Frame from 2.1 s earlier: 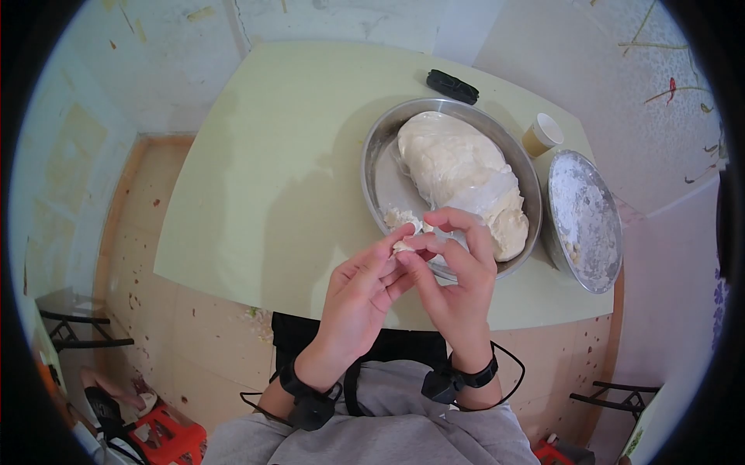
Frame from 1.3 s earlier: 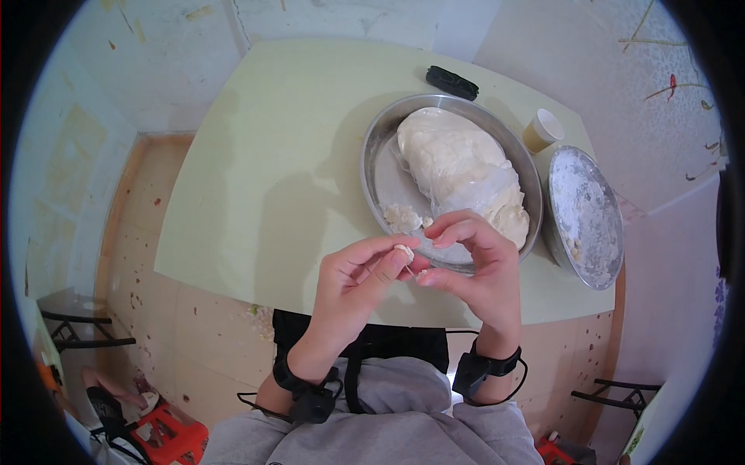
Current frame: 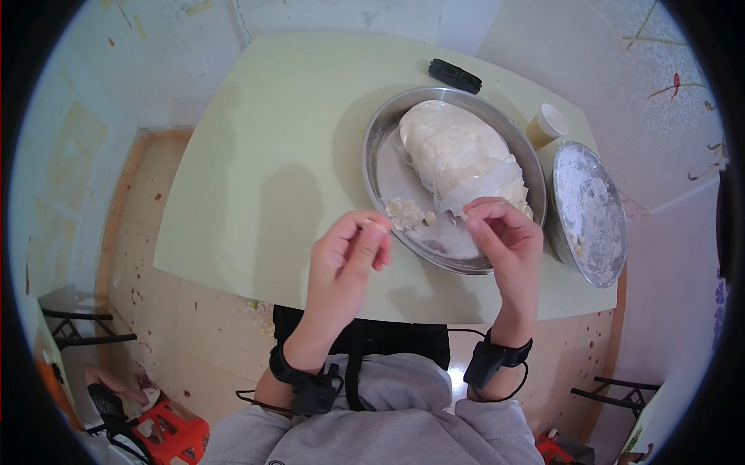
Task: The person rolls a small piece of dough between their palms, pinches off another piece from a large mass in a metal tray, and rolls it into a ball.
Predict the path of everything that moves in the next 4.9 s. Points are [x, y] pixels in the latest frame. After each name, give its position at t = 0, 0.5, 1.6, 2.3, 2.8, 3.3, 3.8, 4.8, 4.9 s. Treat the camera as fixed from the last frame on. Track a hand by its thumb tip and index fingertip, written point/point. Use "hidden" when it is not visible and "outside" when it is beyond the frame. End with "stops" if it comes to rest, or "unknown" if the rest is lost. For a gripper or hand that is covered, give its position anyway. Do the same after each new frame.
left hand: [385, 230]/[397, 230] [361, 214]/[379, 209] [359, 212]/[374, 205] unknown
right hand: [466, 229]/[468, 220] [438, 219]/[438, 215] [421, 216]/[427, 214] [423, 215]/[425, 210] [435, 215]/[432, 208] [424, 210]/[434, 205] [431, 207]/[434, 204] [429, 208]/[424, 198] [426, 208]/[423, 199]

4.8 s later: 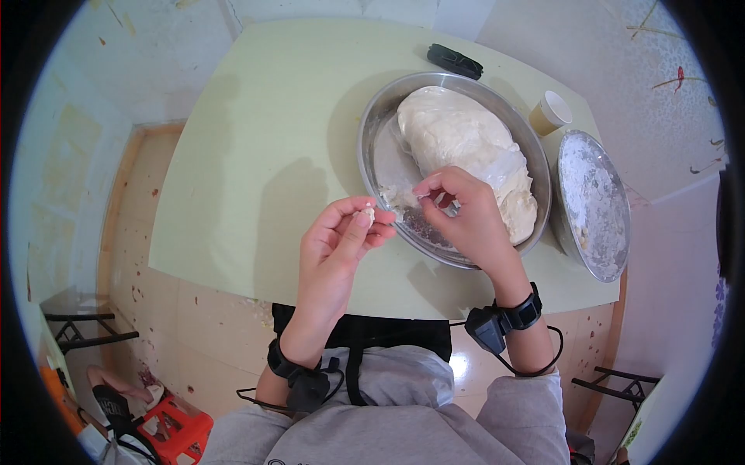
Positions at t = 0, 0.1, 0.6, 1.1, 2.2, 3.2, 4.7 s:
small piece of dough: [369, 215] [371, 216] [372, 218] [376, 214] [427, 212] [444, 211] [471, 210]
left hand: [364, 212]/[374, 198] [366, 212]/[376, 201] [364, 210]/[376, 207] [369, 206]/[379, 198] [418, 203]/[432, 191] [428, 208]/[441, 189] [459, 195]/[479, 185]
right hand: [429, 200]/[424, 190] [426, 201]/[423, 191] [425, 195]/[423, 191] [417, 203]/[421, 199] [428, 220]/[425, 194] [465, 237]/[468, 215] [590, 169]/[588, 167]

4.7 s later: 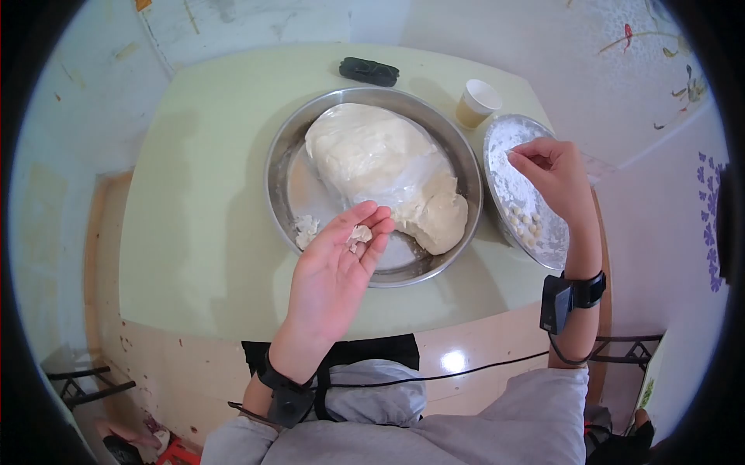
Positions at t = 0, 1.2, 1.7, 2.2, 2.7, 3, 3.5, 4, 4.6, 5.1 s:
small piece of dough: [361, 235] [366, 240] [346, 248] [324, 256] [316, 258] [311, 259] [306, 255] [296, 260] [296, 271] hidden
left hand: [343, 223]/[369, 206] [347, 234]/[375, 211] [329, 253]/[347, 227] [303, 250]/[337, 222] [303, 255]/[327, 221] [290, 253]/[322, 221] [287, 256]/[317, 216] [272, 255]/[298, 212] [271, 250]/[309, 214] [276, 262]/[305, 217]
right hand: [517, 155]/[517, 153] [392, 249]/[390, 242] [350, 266]/[351, 251] [349, 264]/[336, 244] [329, 272]/[320, 255] [329, 267]/[324, 251] [315, 277]/[305, 257] [314, 272]/[306, 249] [306, 283]/[299, 263] [304, 286]/[295, 266]

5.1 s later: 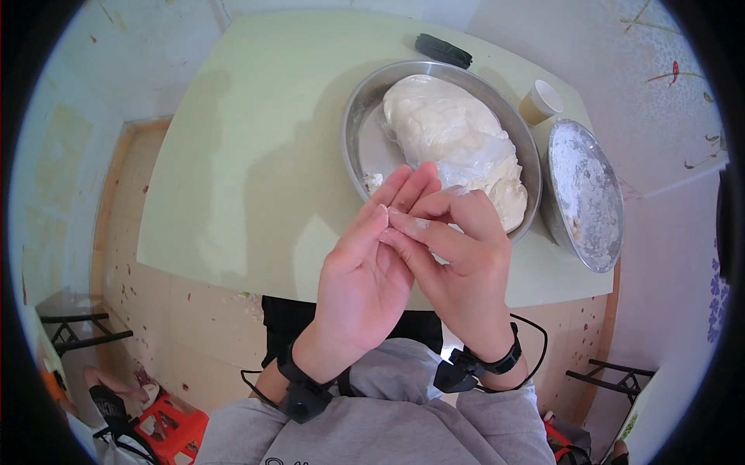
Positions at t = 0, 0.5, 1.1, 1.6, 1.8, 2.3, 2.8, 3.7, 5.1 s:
small piece of dough: hidden hidden [381, 233] [363, 243] hidden hidden hidden hidden hidden
left hand: [379, 206]/[406, 167] [374, 201]/[399, 163] [359, 197]/[394, 162] [351, 190]/[374, 159] [379, 209]/[396, 176] [391, 235]/[424, 188] [369, 195]/[411, 168] [302, 187]/[346, 140] [414, 234]/[415, 207]
right hand: [398, 238]/[401, 213] [408, 234]/[402, 220] [399, 250]/[403, 222] [378, 277]/[367, 261] [388, 257]/[383, 226] [379, 314]/[378, 206] [387, 212]/[389, 136] [333, 240]/[328, 164] [442, 205]/[412, 162]

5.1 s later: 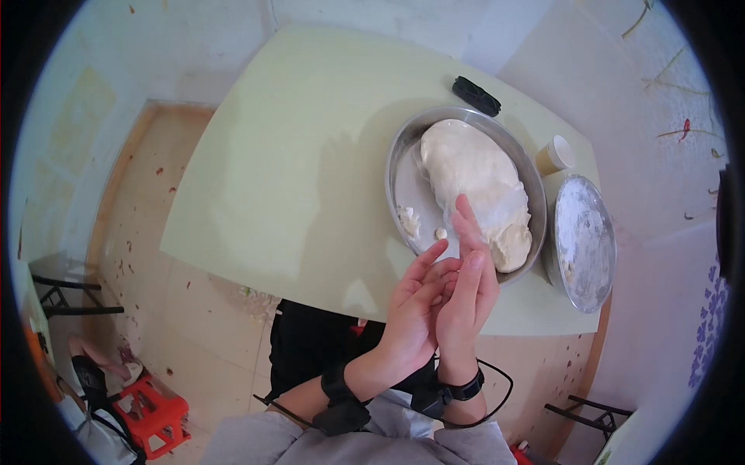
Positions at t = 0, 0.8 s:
left hand: [442, 268]/[443, 244] [404, 301]/[428, 259]
right hand: [475, 253]/[456, 215] [425, 359]/[404, 301]

